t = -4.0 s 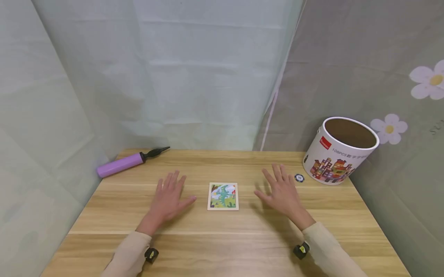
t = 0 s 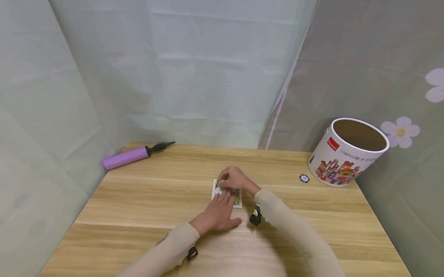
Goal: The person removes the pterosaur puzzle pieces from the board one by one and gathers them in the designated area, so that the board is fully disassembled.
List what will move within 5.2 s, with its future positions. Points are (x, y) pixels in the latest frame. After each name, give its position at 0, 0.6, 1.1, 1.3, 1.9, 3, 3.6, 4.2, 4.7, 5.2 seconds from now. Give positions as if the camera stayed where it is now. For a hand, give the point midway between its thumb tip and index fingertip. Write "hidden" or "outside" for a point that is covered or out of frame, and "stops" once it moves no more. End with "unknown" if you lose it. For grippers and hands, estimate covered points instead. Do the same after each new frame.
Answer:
white puzzle piece with dark green leaves: (219, 184) (219, 183) (221, 180) (232, 178) (256, 185) stops
right hand: (210, 184) (209, 184) (215, 176) (227, 175) (248, 181) (239, 176) (221, 180) (214, 184) stops

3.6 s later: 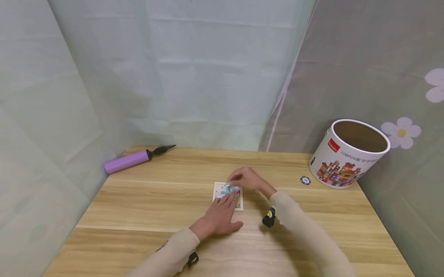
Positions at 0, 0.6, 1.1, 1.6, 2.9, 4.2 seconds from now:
puzzle piece with teal pterosaur head: (228, 188) (228, 188) (227, 189) (227, 189) (227, 188) (269, 187)
right hand: (221, 183) (215, 187) (215, 188) (215, 188) (218, 186) (261, 182)

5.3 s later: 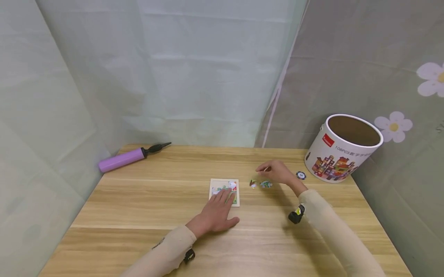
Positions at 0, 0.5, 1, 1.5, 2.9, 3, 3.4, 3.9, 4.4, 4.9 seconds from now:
white cloud puzzle piece with red spot: (232, 185) (232, 185) (232, 185) (232, 184) (237, 181) (241, 179) (266, 179) (279, 185) stops
right hand: (251, 173) (231, 179) (221, 184) (221, 183) (229, 176) (234, 175) (257, 173) (270, 180) (269, 181) (266, 176)

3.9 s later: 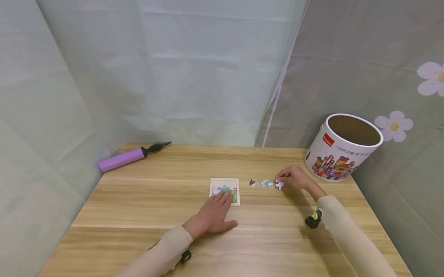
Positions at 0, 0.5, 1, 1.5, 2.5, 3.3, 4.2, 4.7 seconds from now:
right hand: (270, 180) (269, 180) (266, 175) (245, 178) (212, 185) (206, 189) stops

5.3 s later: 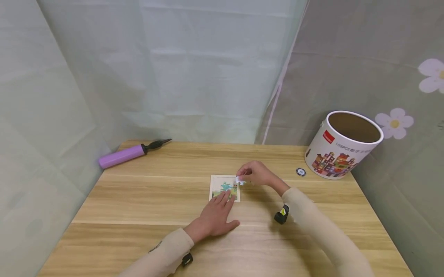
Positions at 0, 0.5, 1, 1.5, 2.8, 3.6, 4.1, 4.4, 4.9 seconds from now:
pale blue and white puzzle piece: (239, 182) (255, 188) (256, 191) stops
right hand: (230, 178) (245, 185) (245, 189) (245, 184) (224, 179) (216, 183) stops

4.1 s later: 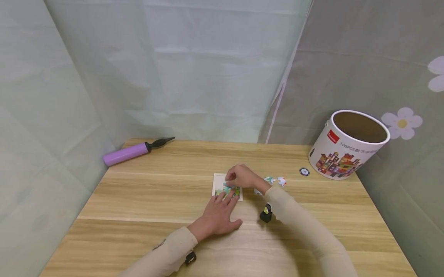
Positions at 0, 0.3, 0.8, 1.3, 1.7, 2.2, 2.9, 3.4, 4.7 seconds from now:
puzzle piece with teal pterosaur body: (228, 187) (227, 187) (227, 188) (227, 187) (227, 187) (227, 185) (265, 185) (272, 192) (270, 194)
right hand: (218, 184) (218, 184) (218, 184) (218, 184) (218, 184) (218, 178) (258, 178) (264, 185) (230, 181)

